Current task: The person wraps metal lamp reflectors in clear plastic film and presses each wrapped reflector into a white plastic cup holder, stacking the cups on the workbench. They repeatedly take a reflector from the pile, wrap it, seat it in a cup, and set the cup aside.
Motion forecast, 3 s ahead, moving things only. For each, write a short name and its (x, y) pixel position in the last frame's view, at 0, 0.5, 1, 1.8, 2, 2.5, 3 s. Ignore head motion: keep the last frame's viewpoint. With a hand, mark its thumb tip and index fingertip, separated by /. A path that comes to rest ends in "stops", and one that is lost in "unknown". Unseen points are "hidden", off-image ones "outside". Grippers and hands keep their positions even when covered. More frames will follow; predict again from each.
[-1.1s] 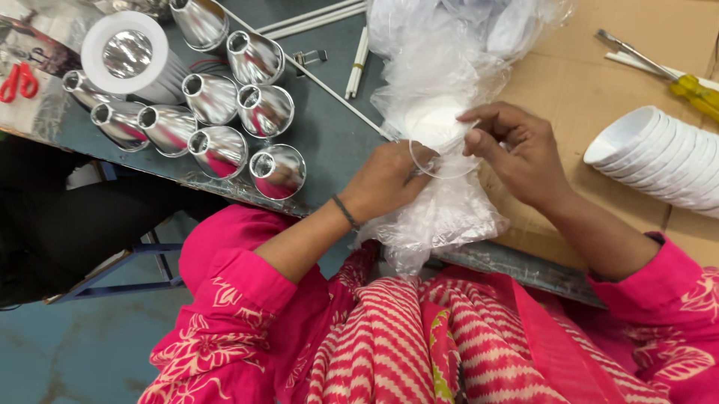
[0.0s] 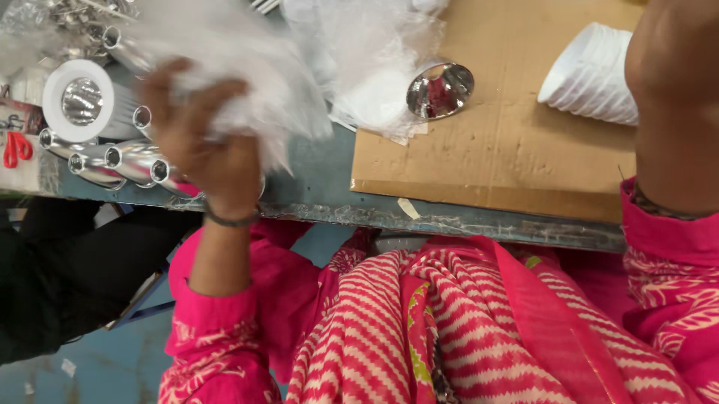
crumpled clear plastic film: (230, 79) (309, 6) hidden hidden hidden hidden hidden
clear round lens disc: hidden hidden hidden (409, 97) (427, 75) (451, 63) (437, 74)
left hand: (246, 123)/(250, 94) (398, 17)/(387, 14) (408, 55)/(415, 6) (404, 109)/(415, 101) (402, 119)/(401, 94) (413, 109)/(408, 76) (419, 94)/(425, 60)
right hand: outside outside (667, 22)/outside (425, 149)/(401, 80) (440, 113)/(421, 40) (449, 87)/(440, 24) (435, 105)/(424, 39)

